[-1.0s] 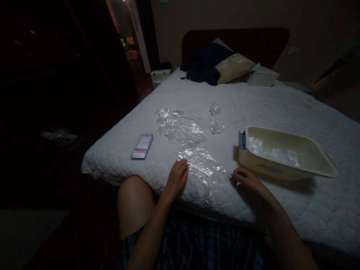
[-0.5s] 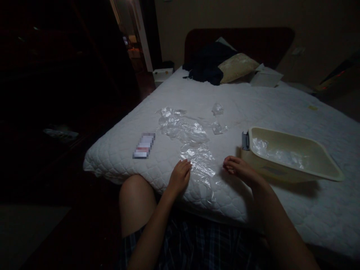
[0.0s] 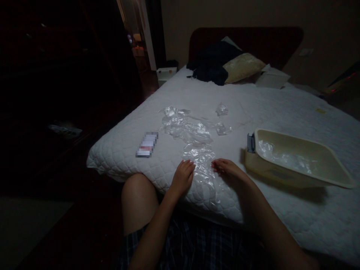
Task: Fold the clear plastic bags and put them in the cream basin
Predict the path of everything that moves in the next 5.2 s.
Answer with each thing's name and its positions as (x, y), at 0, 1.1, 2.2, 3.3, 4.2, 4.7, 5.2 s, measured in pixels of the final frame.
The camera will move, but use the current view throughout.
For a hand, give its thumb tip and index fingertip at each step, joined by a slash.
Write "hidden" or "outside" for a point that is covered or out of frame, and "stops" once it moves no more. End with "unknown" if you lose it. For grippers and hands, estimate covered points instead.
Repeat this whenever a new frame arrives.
clear plastic bag: (203, 173) (203, 168) (211, 170) (210, 173) (211, 173) stops
right hand: (215, 161)/(213, 164) (222, 151)/(220, 152) (224, 157)/(223, 155) (224, 152)/(223, 154) (224, 155)/(226, 160) (226, 163)/(227, 165) (226, 169)/(225, 164)

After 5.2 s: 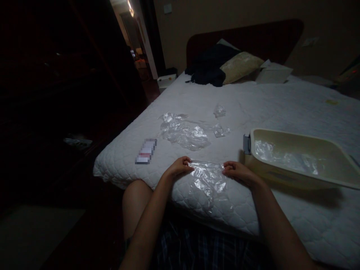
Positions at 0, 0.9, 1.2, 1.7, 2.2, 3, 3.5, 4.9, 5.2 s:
left hand: (194, 170)/(191, 163) (193, 169)/(193, 163) (194, 167)/(193, 164) (192, 167)/(192, 165) (189, 172)/(193, 172) (205, 173)/(204, 174) (191, 170)/(192, 174) (194, 169)/(193, 166) (195, 171)/(193, 165)
right hand: (224, 172)/(224, 168) (223, 167)/(225, 165) (223, 166)/(225, 166) (224, 168)/(225, 167) (227, 166)/(225, 169) (209, 171)/(208, 173) (230, 170)/(227, 173) (221, 171)/(223, 171) (223, 171)/(225, 171)

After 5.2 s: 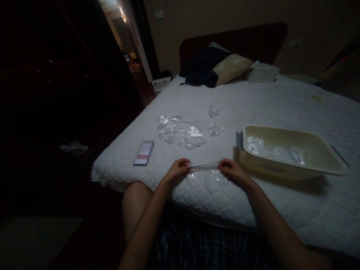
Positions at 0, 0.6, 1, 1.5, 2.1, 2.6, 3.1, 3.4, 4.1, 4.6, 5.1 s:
left hand: (192, 169)/(190, 164) (188, 168)/(190, 166) (185, 171)/(189, 169) (187, 174)/(190, 172) (197, 172)/(196, 172) (188, 170)/(189, 171) (192, 172)/(191, 171) (199, 182)/(196, 188) (190, 180)/(195, 176) (194, 179)/(198, 175) (195, 179)/(199, 176)
right hand: (218, 168)/(220, 168) (223, 168)/(221, 168) (224, 170)/(219, 170) (226, 169)/(221, 165) (212, 171)/(210, 172) (224, 168)/(222, 171) (219, 169)/(217, 164) (208, 161)/(204, 157) (215, 176)/(209, 171) (210, 177)/(204, 169) (209, 180)/(204, 175)

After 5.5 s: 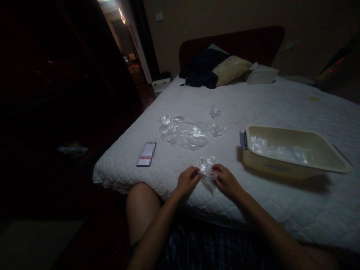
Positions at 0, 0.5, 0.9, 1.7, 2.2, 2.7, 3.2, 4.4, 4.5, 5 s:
clear plastic bag: (207, 171) (204, 164) (204, 164) (201, 164) (200, 165) (200, 171) (202, 175) (289, 148) (284, 150) (280, 151)
left hand: (199, 176)/(201, 172) (199, 169)/(198, 174) (198, 169)/(198, 174) (196, 174)/(201, 167) (196, 172)/(200, 168) (193, 170)/(195, 169) (197, 169)/(198, 169) (195, 167)/(196, 167) stops
right hand: (214, 177)/(209, 175) (209, 171)/(211, 167) (213, 168)/(211, 166) (205, 167)/(202, 165) (204, 170)/(203, 166) (205, 181)/(207, 159) (206, 172)/(205, 171) (289, 147)/(290, 147) (287, 147)/(288, 147) (284, 147)/(286, 141)

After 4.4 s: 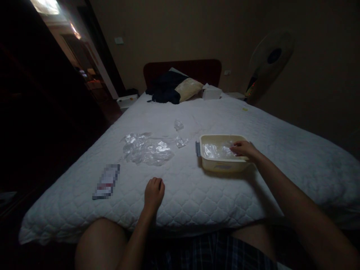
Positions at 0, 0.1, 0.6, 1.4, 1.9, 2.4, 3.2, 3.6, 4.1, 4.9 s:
clear plastic bag: (229, 150) (227, 152) (225, 153) (219, 153) hidden hidden hidden hidden hidden hidden
clear plastic bag: hidden hidden hidden hidden (154, 150) (156, 151) (156, 152) (172, 183) (165, 197) (166, 188)
left hand: (162, 183)/(164, 182) (162, 183)/(164, 182) (162, 183)/(164, 183) (162, 183)/(164, 183) (161, 183)/(164, 184) (161, 184)/(163, 185) (161, 183)/(163, 185) (156, 180)/(159, 180) (163, 184)/(162, 185) (152, 184)/(148, 184)
right hand: (229, 149)/(230, 149) (228, 150)/(229, 149) (227, 150)/(227, 144) (217, 149)/(220, 153) (206, 141)/(207, 145) (169, 152)/(168, 152) (166, 144)/(166, 145) (171, 167)/(170, 167) (166, 179)/(167, 177) (176, 170)/(179, 171)

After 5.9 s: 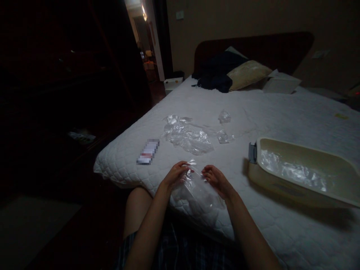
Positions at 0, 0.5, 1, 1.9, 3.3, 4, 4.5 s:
clear plastic bag: (200, 191) (202, 192) (205, 188) (203, 188) (211, 187) (213, 185) (213, 183)
left hand: (189, 167)/(189, 164) (187, 166)/(193, 165) (189, 171)/(190, 167) (182, 169)/(188, 164) (192, 164)/(193, 169) (196, 162)/(194, 164) unknown
right hand: (211, 168)/(206, 168) (207, 172)/(205, 168) (216, 170)/(215, 164) (213, 169)/(213, 167) (223, 168)/(222, 164) (224, 166)/(224, 166) (226, 163)/(226, 162)

